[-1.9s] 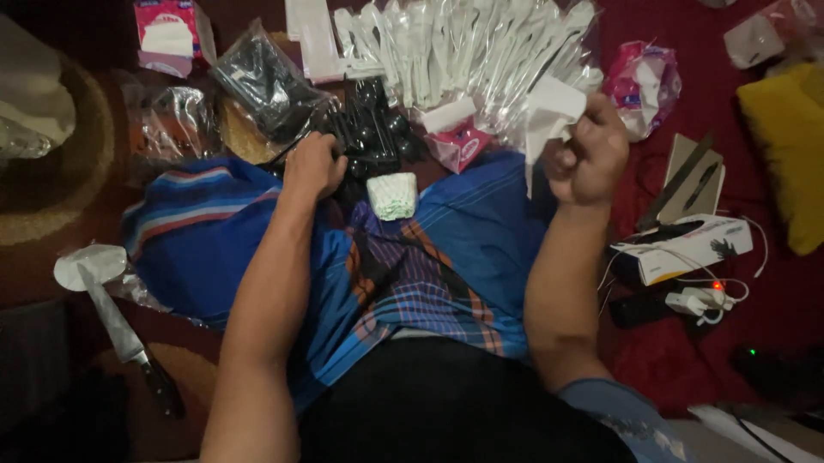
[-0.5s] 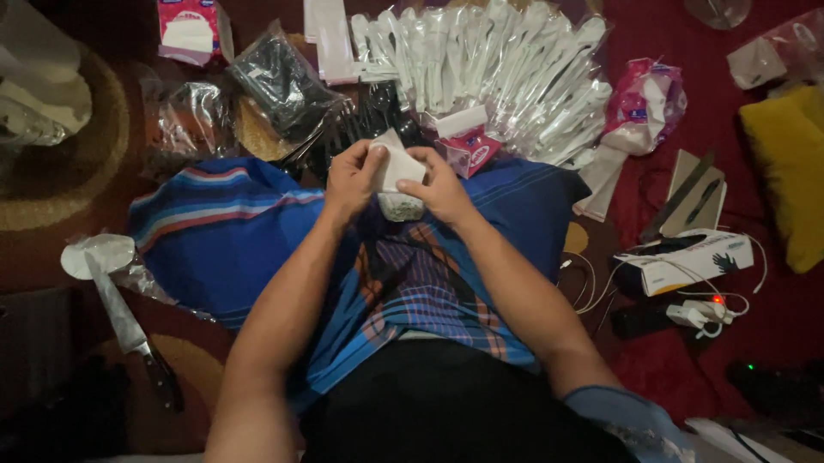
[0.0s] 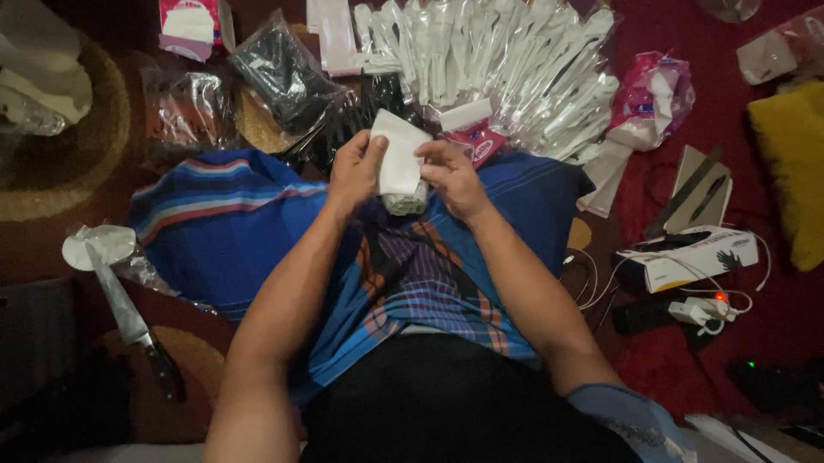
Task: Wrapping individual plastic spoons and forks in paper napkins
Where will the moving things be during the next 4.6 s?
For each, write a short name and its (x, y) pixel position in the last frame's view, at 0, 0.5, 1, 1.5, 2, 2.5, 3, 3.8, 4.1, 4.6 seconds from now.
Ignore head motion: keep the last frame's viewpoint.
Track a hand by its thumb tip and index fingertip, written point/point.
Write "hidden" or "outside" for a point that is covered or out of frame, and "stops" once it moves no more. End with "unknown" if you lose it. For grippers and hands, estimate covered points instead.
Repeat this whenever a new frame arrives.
white paper napkin: (399, 154) (415, 153) (480, 120) (465, 121) (430, 142) (415, 139) (400, 145) (427, 151) (426, 146) (421, 144)
black plastic spork: hidden hidden hidden hidden (426, 175) (443, 140) (420, 147) (410, 150) (405, 163) (419, 145)
left hand: (380, 140)/(388, 143) (398, 161)/(391, 145) (345, 156)/(354, 143) (350, 151)/(356, 147) (400, 170)/(417, 164) (419, 166)/(413, 158) (422, 167)/(417, 159) (414, 170)/(404, 165) (413, 169)/(397, 170) (417, 173)/(399, 171)
right hand: (418, 168)/(417, 147) (437, 160)/(435, 122) (487, 139)/(508, 95) (473, 146)/(493, 100) (409, 187)/(415, 144) (427, 135)/(427, 155) (411, 152)/(406, 147) (447, 153)/(437, 127) (426, 174)/(419, 143) (428, 166)/(422, 129)

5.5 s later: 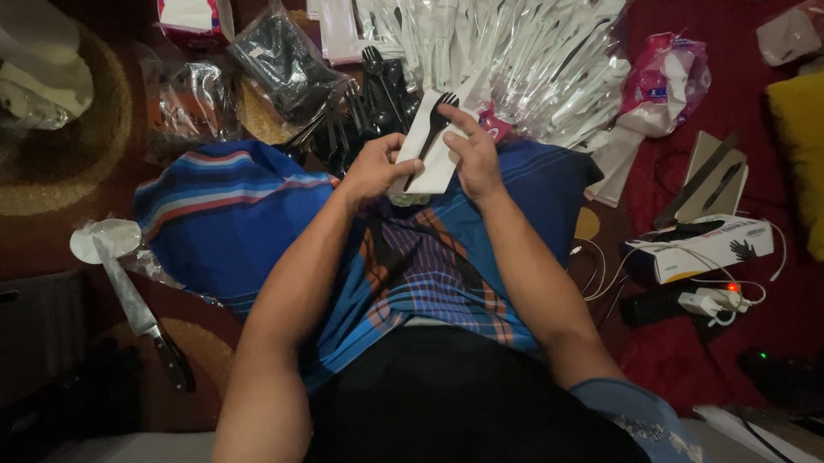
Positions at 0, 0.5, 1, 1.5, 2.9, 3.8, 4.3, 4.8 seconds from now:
black plastic spork: (429, 139) (430, 142) (436, 153) (434, 156) (434, 157) (433, 158) (430, 152) (428, 151)
left hand: (422, 165)/(419, 155) (419, 166)/(418, 154) (419, 156)/(422, 149) (424, 170)/(424, 149) (430, 177)/(423, 163) (429, 180)/(423, 169) (426, 173)/(418, 164) (422, 169)/(419, 154)
right hand: (443, 135)/(444, 107) (443, 135)/(452, 105) (447, 130)/(458, 102) (448, 130)/(459, 95) (442, 134)/(467, 89) (464, 118)/(470, 94) (450, 129)/(460, 94) (450, 123)/(461, 96)

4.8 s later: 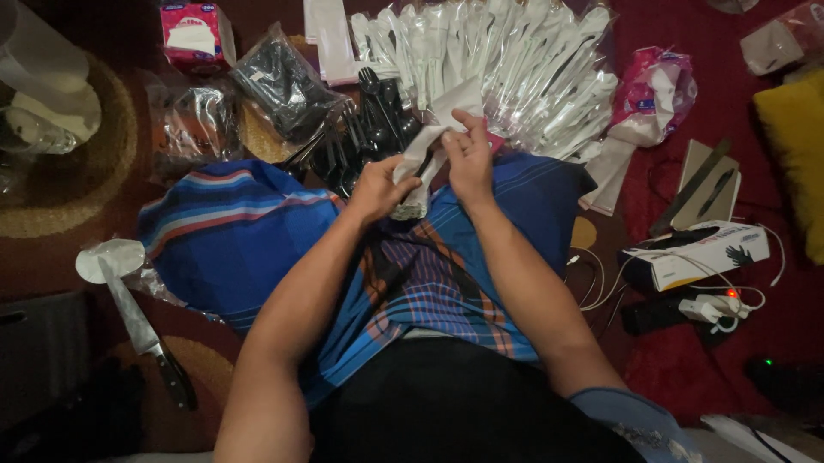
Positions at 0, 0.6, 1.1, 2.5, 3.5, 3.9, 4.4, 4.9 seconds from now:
white paper napkin: (421, 161) (422, 160) (422, 160) (413, 183) (411, 178) (404, 183) (402, 175) (398, 172)
black plastic spork: (425, 165) (425, 166) (425, 168) (415, 186) (416, 185) (415, 190) (412, 186) (411, 184)
left hand: (419, 182)/(416, 167) (418, 184)/(419, 166) (421, 184)/(418, 167) (409, 158)/(412, 152) (404, 156)/(407, 149) (401, 154)/(402, 146) (400, 151)/(391, 142) (395, 148)/(387, 142)
right hand: (445, 137)/(454, 111) (438, 139)/(439, 128) (432, 138)/(435, 134) (413, 158)/(410, 151) (415, 154)/(416, 143) (407, 161)/(408, 154) (407, 161)/(401, 151) (406, 171)/(398, 162)

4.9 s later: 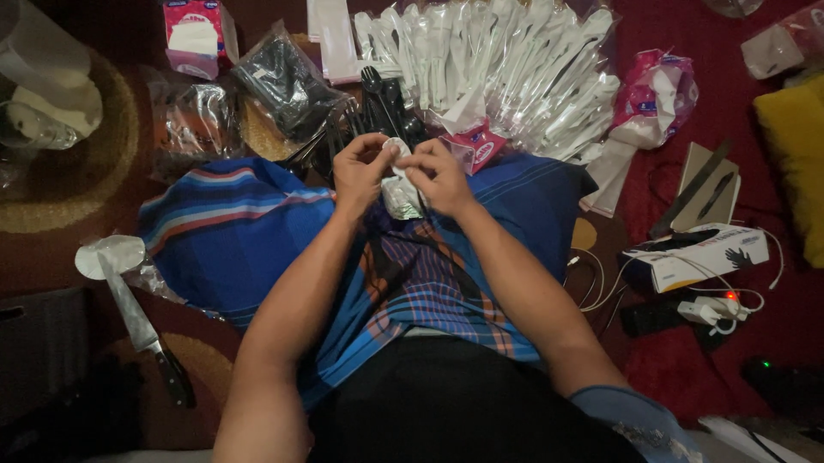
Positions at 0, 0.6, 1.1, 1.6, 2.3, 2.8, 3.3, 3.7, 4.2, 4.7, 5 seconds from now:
white paper napkin: (399, 171) (396, 162) (395, 164) (389, 161) (382, 164) (388, 176) (393, 180) (408, 153) (434, 135) (435, 130) (437, 128)
black plastic spork: (412, 183) (406, 180) (395, 170) (393, 167) (385, 168) (388, 178) (393, 182) (408, 155) (433, 138) (435, 132) (437, 130)
left hand: (396, 147)/(388, 140) (379, 135)/(371, 129) (367, 125)/(358, 122) (361, 123)/(353, 122) (360, 123)/(351, 122) (378, 132)/(370, 129) (386, 139)/(379, 137) (395, 143)/(382, 132) (429, 173)/(420, 146) (401, 153)/(403, 153) (412, 159)/(409, 162)
right hand: (407, 170)/(399, 161) (409, 176)/(407, 146) (413, 170)/(411, 164) (411, 173)/(410, 158) (400, 189)/(398, 176) (400, 215)/(396, 146) (394, 217)/(390, 149) (400, 194)/(418, 123) (418, 162)/(458, 102) (411, 153)/(466, 94) (415, 150)/(467, 94)

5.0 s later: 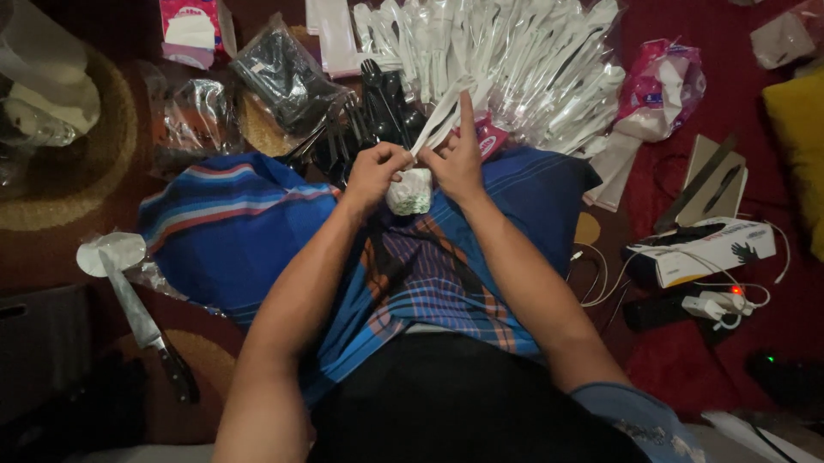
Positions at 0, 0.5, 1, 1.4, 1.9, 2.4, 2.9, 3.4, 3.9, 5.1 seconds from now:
left hand: (412, 154)/(409, 157) (414, 158)/(409, 162) (418, 162)/(409, 150) (415, 166)/(413, 155) (418, 162)/(415, 151) (412, 159)/(403, 170) (419, 173)/(410, 157) stops

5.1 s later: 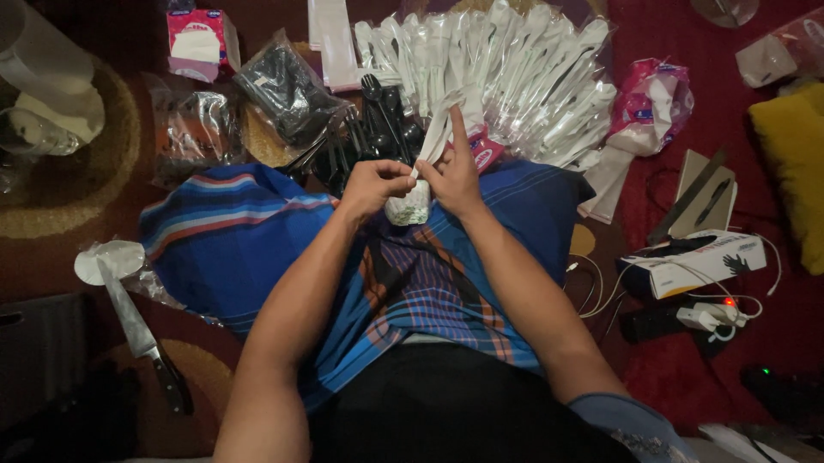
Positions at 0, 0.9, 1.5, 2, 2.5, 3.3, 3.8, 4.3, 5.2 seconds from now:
white paper napkin: (435, 135) (432, 136) (428, 137) (426, 138) (356, 84) (270, 73) (264, 70) (256, 45) (257, 42)
black plastic spork: (435, 138) (432, 138) (428, 139) (426, 140) (356, 86) (270, 74) (264, 70) (261, 50) (262, 46)
left hand: (413, 182)/(409, 172) (416, 185)/(413, 167) (411, 181)/(411, 176) (412, 181)/(413, 178) (366, 143)/(363, 137) (298, 118)/(295, 116) (300, 122)/(293, 119) (300, 109)/(295, 105) (296, 102)/(289, 99)
right hand: (415, 161)/(460, 104) (412, 163)/(452, 105) (410, 166)/(444, 108) (412, 166)/(446, 110) (469, 134)/(469, 114) (478, 139)/(477, 132) (397, 138)/(398, 127) (350, 87)/(348, 76) (345, 89)/(365, 84)

